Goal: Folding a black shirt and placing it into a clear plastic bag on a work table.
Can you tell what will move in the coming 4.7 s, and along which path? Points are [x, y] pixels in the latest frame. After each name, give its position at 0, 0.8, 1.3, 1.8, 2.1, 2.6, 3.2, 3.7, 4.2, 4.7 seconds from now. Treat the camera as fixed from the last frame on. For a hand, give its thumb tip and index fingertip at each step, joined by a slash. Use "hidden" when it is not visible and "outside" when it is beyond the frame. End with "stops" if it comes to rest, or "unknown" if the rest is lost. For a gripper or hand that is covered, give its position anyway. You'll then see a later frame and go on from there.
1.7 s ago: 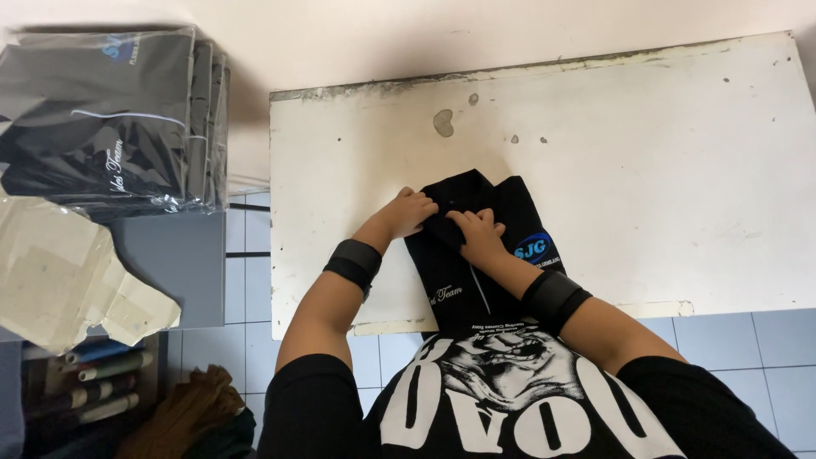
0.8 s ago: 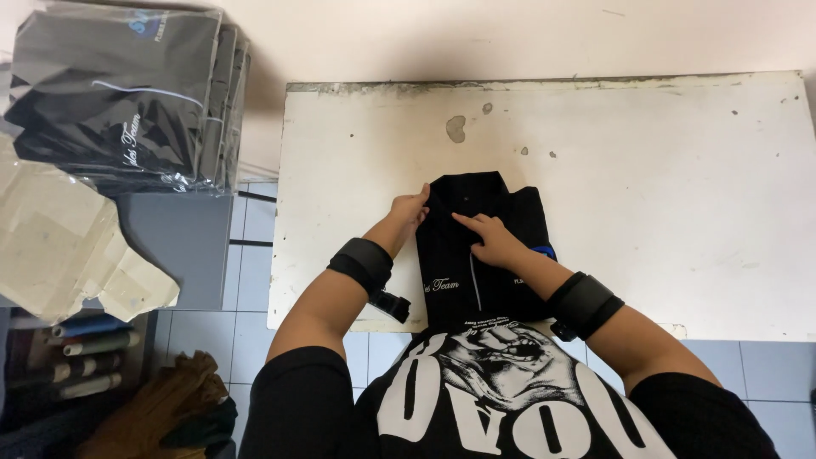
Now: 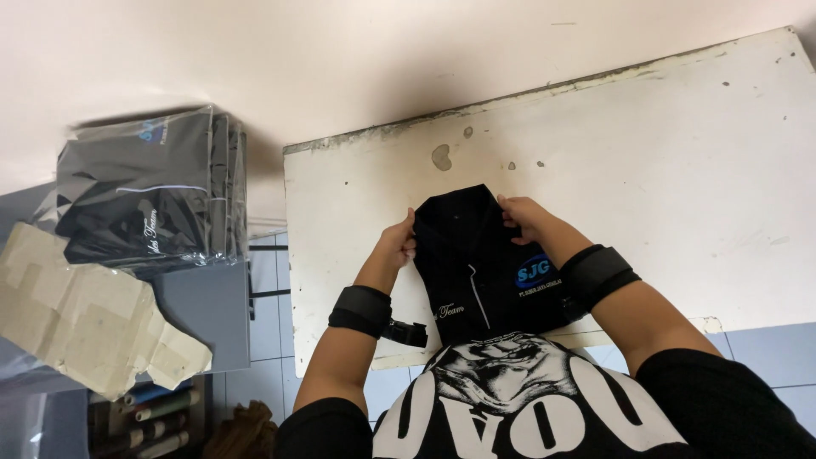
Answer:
black collared shirt with blue logo: [487, 265] [488, 265] [490, 261] [487, 264] [487, 270] [489, 262] [483, 255] stops
left hand: [411, 207]/[413, 227] [411, 209]/[430, 209] [411, 211]/[426, 213] [416, 215]/[431, 219] [415, 219]/[431, 221] [419, 229]/[423, 226] [435, 240]/[428, 229] [435, 261]/[403, 218] [462, 263]/[451, 210] [456, 266]/[419, 207]
right hand: [499, 196]/[496, 207] [499, 195]/[494, 209] [498, 190]/[496, 207] [508, 196]/[498, 202] [500, 196]/[492, 208] [500, 194]/[486, 192] [501, 217]/[503, 208] [504, 261]/[517, 206] [493, 255]/[507, 186] [495, 254]/[513, 185]

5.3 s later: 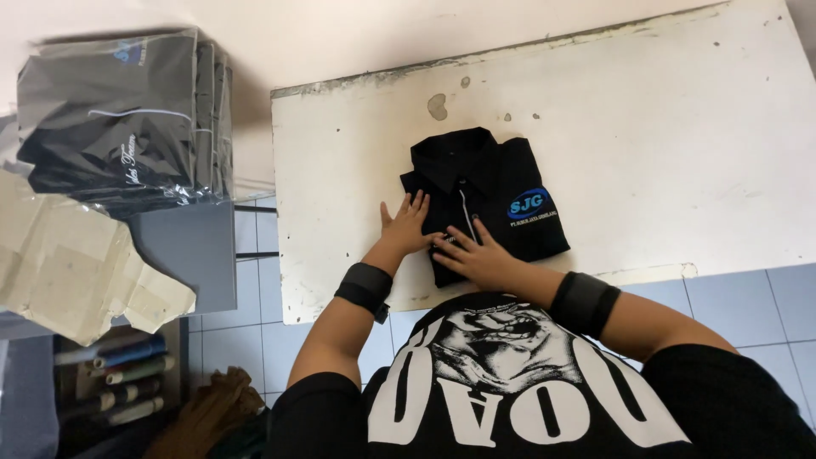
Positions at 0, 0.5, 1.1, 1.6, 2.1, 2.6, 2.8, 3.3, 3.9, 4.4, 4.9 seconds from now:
black collared shirt with blue logo: [483, 208] [497, 210] [497, 224] [496, 226] [479, 229] [477, 226] [470, 226] [469, 228] [461, 224] [465, 216] [476, 210]
left hand: [443, 240]/[427, 191] [449, 250]/[419, 187] [434, 258]/[432, 238] [422, 231]/[424, 229] [426, 218]/[431, 227] [432, 226]/[433, 225] [421, 225]/[423, 226] [405, 225]/[396, 220] [404, 225]/[404, 216] [417, 237]/[413, 231] [419, 239]/[413, 235]
right hand: [473, 291]/[440, 257] [517, 253]/[532, 219] [575, 237]/[562, 196] [491, 220]/[483, 200] [437, 247]/[431, 235] [443, 251]/[431, 236] [435, 256]/[429, 233] [435, 254]/[430, 241] [434, 245]/[433, 237] [439, 245]/[443, 234] [475, 241]/[471, 189]

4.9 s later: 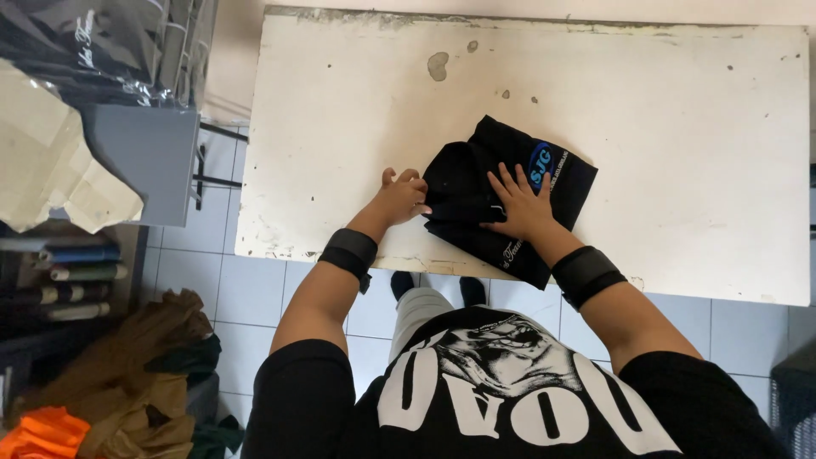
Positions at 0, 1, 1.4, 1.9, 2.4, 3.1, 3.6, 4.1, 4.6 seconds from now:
black collared shirt with blue logo: [510, 198] [603, 207] [621, 220] [535, 217] [494, 231] [485, 227] [508, 207] [479, 249] [479, 249]
left hand: [427, 213]/[421, 206] [462, 206]/[473, 169] [480, 226]/[502, 204] [425, 204]/[413, 180] [425, 238]/[393, 176] [423, 249]/[416, 252] [434, 250]/[416, 216] [477, 266]/[473, 207] [370, 301]/[356, 267]
right hand: [484, 226]/[492, 172] [491, 219]/[502, 176] [544, 210]/[551, 176] [520, 248]/[520, 210] [505, 223]/[522, 172] [426, 146]/[429, 140] [470, 102]/[472, 89] [481, 275]/[484, 228] [510, 212]/[532, 169]

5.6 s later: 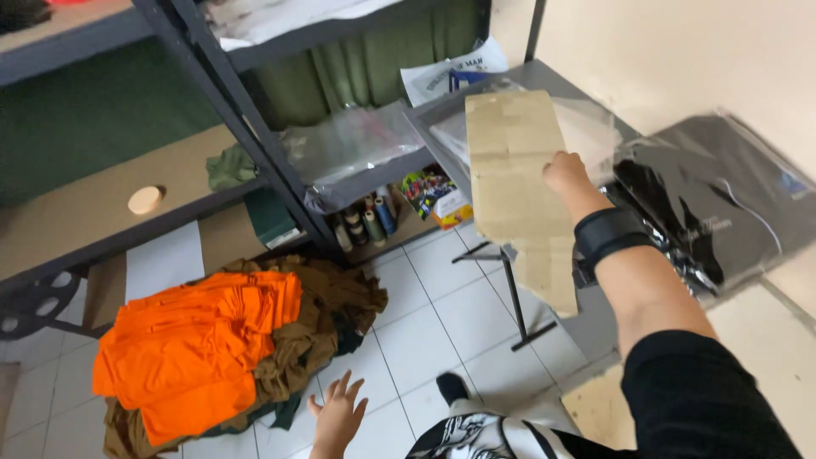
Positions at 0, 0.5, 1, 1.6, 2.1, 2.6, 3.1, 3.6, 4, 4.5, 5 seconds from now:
clear plastic bag: [580, 134] [580, 134] [567, 126] [584, 100] [618, 140] [613, 357] [599, 407] outside outside outside outside
clear plastic bag: hidden hidden [568, 129] [584, 101] [617, 136] [608, 340] [592, 389] outside [655, 372] [529, 174] [508, 139]
right hand: [548, 167]/[555, 163] [582, 146]/[600, 148] [584, 141]/[589, 143] [630, 55]/[642, 42] [701, 93]/[709, 80] [645, 326]/[657, 324] [742, 455]/[774, 416] outside outside outside outside

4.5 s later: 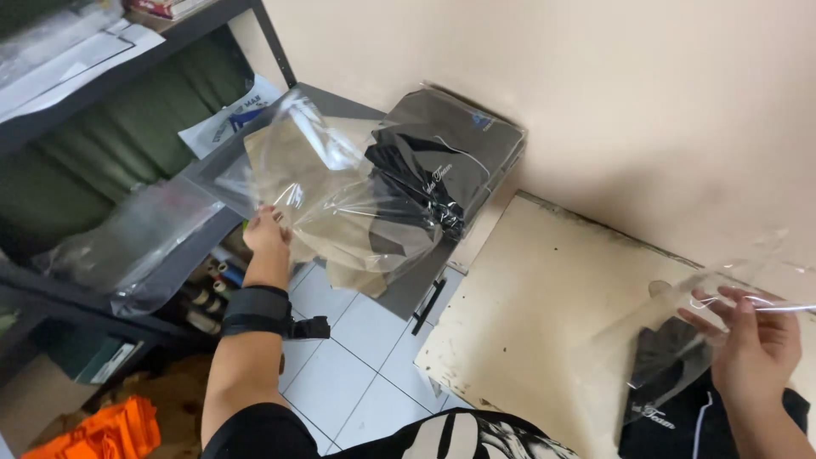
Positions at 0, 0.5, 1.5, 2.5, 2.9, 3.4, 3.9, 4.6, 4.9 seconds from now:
clear plastic bag: [676, 331] [666, 336] [704, 401] [680, 433] [645, 409] [637, 357] [567, 299] [565, 334] [568, 347]
clear plastic bag: [334, 185] [316, 166] [330, 167] stops
left hand: [266, 207]/[273, 210] [259, 185]/[270, 194] [366, 270]/[376, 252] [589, 381]/[593, 380] [576, 356]/[575, 356] [538, 328]/[538, 327] [492, 320]/[494, 321] [494, 372]/[515, 357] [509, 391]/[517, 357]
right hand: [744, 303]/[737, 303] [749, 313]/[738, 308] [762, 382]/[781, 372] [742, 409]/[742, 372] [712, 370]/[714, 359] [617, 276]/[611, 274] [506, 358]/[513, 319] [584, 394]/[577, 384] [609, 421]/[607, 415]

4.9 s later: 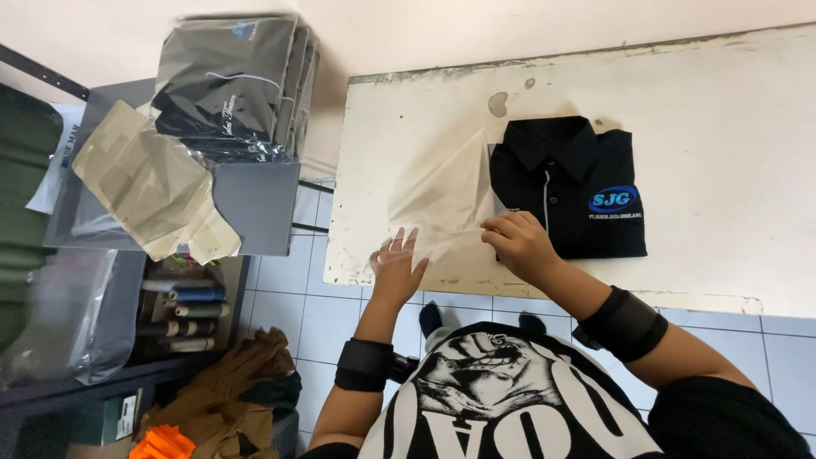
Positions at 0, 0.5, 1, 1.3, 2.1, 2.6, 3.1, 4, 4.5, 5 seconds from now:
black collared shirt with blue logo: [566, 191] [566, 191] [566, 191] [566, 191] [566, 191] [566, 191] [566, 191] [603, 221] [619, 241] [616, 245]
clear plastic bag: [442, 198] [448, 218] [431, 209] [444, 213] [475, 206] [469, 194] [424, 187] [436, 206] stops
left hand: [426, 265]/[417, 233] [436, 268]/[437, 245] [432, 245]/[409, 208] [453, 261]/[470, 250] [437, 237]/[448, 219] [468, 253]/[481, 231] [441, 258]/[449, 231] [435, 264]/[458, 247] [473, 266]/[501, 256] [511, 312]/[570, 264]
right hand: [492, 239]/[486, 236] [466, 251]/[449, 237] [479, 247]/[450, 242] [495, 235]/[470, 232] [467, 264]/[452, 253] [452, 221]/[430, 192] [451, 235]/[434, 211] [577, 314]/[573, 271] [635, 312]/[613, 287] [634, 307]/[621, 293]

